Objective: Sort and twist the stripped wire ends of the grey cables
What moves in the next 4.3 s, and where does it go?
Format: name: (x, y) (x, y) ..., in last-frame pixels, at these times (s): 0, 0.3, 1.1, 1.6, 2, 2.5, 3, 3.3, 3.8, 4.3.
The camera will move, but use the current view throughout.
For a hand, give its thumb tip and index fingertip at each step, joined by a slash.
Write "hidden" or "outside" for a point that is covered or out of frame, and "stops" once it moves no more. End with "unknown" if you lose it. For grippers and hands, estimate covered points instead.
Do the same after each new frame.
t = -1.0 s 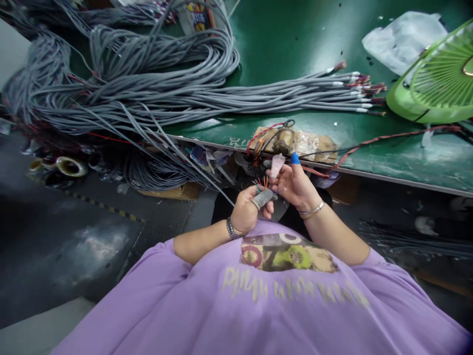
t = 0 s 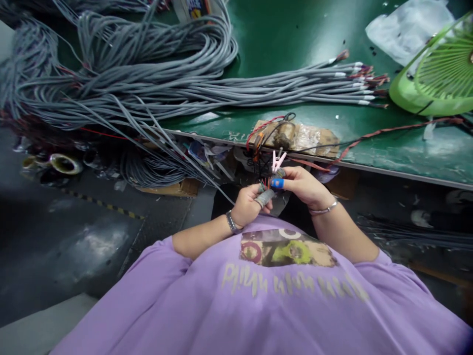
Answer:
grey cable with stripped coloured wires: (265, 188) (267, 190) (261, 187) (258, 185) (258, 183) (268, 178) (269, 179) (268, 183) (266, 179) (268, 179)
left hand: (278, 193)/(270, 198) (280, 196)/(273, 202) (273, 190)/(271, 198) (267, 186)/(267, 195) (268, 185)/(265, 193) (278, 181)/(276, 189) (279, 182)/(275, 190) (278, 185)/(274, 194) (278, 179)/(274, 188) (279, 180)/(274, 190)
right hand: (273, 186)/(274, 186) (273, 188)/(272, 187) (270, 187)/(267, 183) (266, 181)/(270, 183) (279, 175)/(273, 179) (287, 145)/(272, 161) (289, 143)/(274, 159) (292, 143)/(274, 160) (289, 146)/(275, 160) (287, 140)/(275, 157)

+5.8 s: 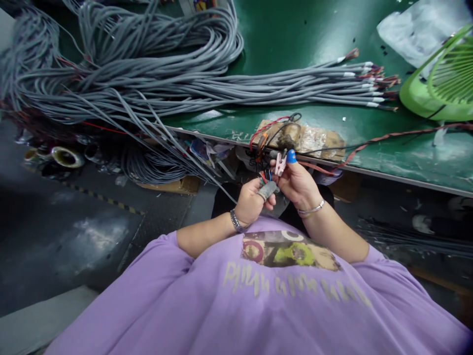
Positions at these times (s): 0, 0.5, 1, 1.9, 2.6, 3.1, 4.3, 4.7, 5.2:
grey cable with stripped coloured wires: (266, 180) (263, 184) (264, 183) (179, 140) (232, 87) hidden hidden hidden hidden
grey cable with stripped coloured wires: hidden hidden hidden hidden hidden (241, 99) (229, 189) (256, 208) (255, 188)
left hand: (277, 183)/(273, 188) (273, 186)/(270, 193) (276, 186)/(272, 193) (222, 139)/(225, 132) (224, 100)/(231, 90) (231, 105)/(223, 102) (234, 207)/(242, 211) (260, 221)/(250, 224) (255, 192)/(261, 179)
right hand: (289, 146)/(278, 158) (300, 147)/(279, 163) (295, 150)/(282, 165) (350, 138)/(347, 136) (353, 124)/(346, 123) (353, 126)/(345, 123) unknown

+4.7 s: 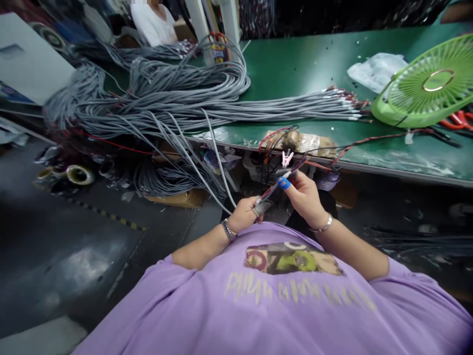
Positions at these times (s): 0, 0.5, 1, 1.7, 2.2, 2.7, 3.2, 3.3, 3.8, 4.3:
grey cable with stripped coloured wires: (268, 194) (266, 179) (265, 180) (251, 176) (263, 182) (261, 179) (260, 178) (262, 180) (269, 187) (267, 184)
left hand: (272, 206)/(262, 214) (267, 179)/(270, 173) (273, 183)/(268, 187) (261, 170)/(256, 180) (272, 185)/(265, 193) (270, 179)/(265, 188) (269, 176)/(262, 186) (271, 178)/(263, 187) (276, 186)/(267, 195) (276, 181)/(268, 191)
right hand: (276, 182)/(276, 179) (265, 196)/(267, 192) (273, 178)/(275, 180) (266, 179)/(269, 182) (273, 180)/(273, 180) (273, 177)/(275, 182) (279, 176)/(279, 182) (283, 172)/(279, 177) (275, 177)/(277, 179) (290, 161)/(284, 172)

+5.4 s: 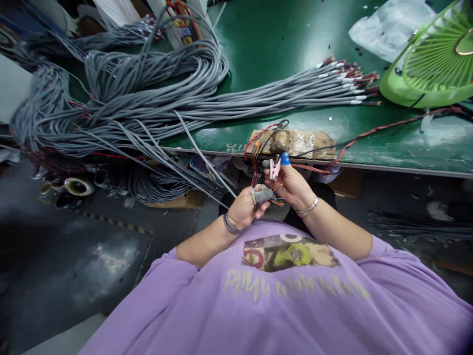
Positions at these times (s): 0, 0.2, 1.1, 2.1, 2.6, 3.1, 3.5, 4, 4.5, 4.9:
grey cable with stripped coloured wires: (264, 190) (264, 191) (262, 189) (261, 192) (264, 190) (264, 191) (258, 192) (263, 199) (264, 199) (261, 202)
left hand: (275, 191)/(264, 198) (274, 191)/(266, 198) (272, 188)/(264, 195) (270, 191)/(263, 197) (271, 187)/(266, 194) (271, 190)/(265, 198) (263, 192)/(261, 195) (270, 194)/(267, 195) (269, 195)/(265, 197) (268, 198)/(265, 201)
right hand: (284, 148)/(270, 165) (288, 148)/(269, 167) (284, 148)/(270, 166) (284, 150)/(270, 165) (283, 150)/(268, 166) (286, 148)/(269, 165) (279, 155)/(271, 167) (284, 148)/(269, 165) (284, 148)/(270, 164) (274, 190)/(273, 190)

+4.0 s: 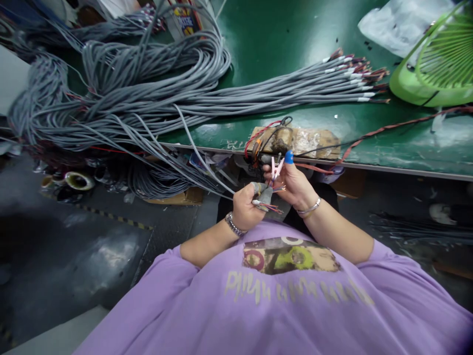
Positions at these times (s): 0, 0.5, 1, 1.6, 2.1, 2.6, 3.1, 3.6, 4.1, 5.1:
grey cable with stripped coloured wires: (263, 198) (264, 198) (261, 201) (260, 194) (256, 197) (246, 191) (249, 192) (253, 192) (249, 190) (256, 194)
left hand: (271, 193)/(268, 194) (270, 195)/(266, 196) (269, 198)/(265, 201) (268, 191)/(263, 197) (264, 196)/(261, 203) (253, 187)/(250, 194) (257, 190)/(256, 199) (263, 194)/(259, 202) (257, 190)/(255, 200) (264, 197)/(258, 205)
right hand: (287, 146)/(271, 164) (287, 146)/(272, 163) (275, 190)/(274, 190) (275, 193)/(272, 186) (263, 193)/(266, 194) (256, 193)/(261, 193) (258, 188)/(258, 187) (256, 188)/(261, 192) (255, 187)/(263, 191) (262, 192)/(265, 183)

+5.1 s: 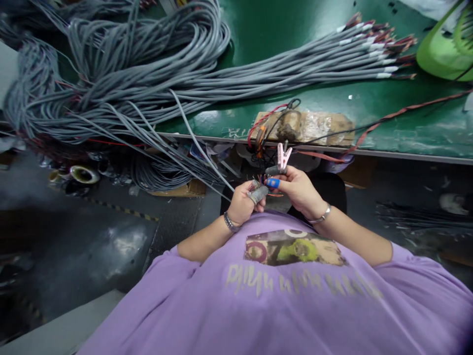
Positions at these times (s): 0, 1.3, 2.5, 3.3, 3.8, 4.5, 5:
grey cable with stripped coloured wires: (260, 185) (268, 177) (266, 184) (267, 177) stops
left hand: (268, 188)/(262, 196) (280, 177)/(270, 187) (278, 185)/(267, 193) (278, 176)/(270, 184) stops
right hand: (267, 183)/(269, 174) (296, 131)/(277, 155) (297, 134)/(277, 154) (295, 132)/(276, 154) (297, 131)/(277, 153) (293, 148)/(285, 160) (294, 134)/(280, 153)

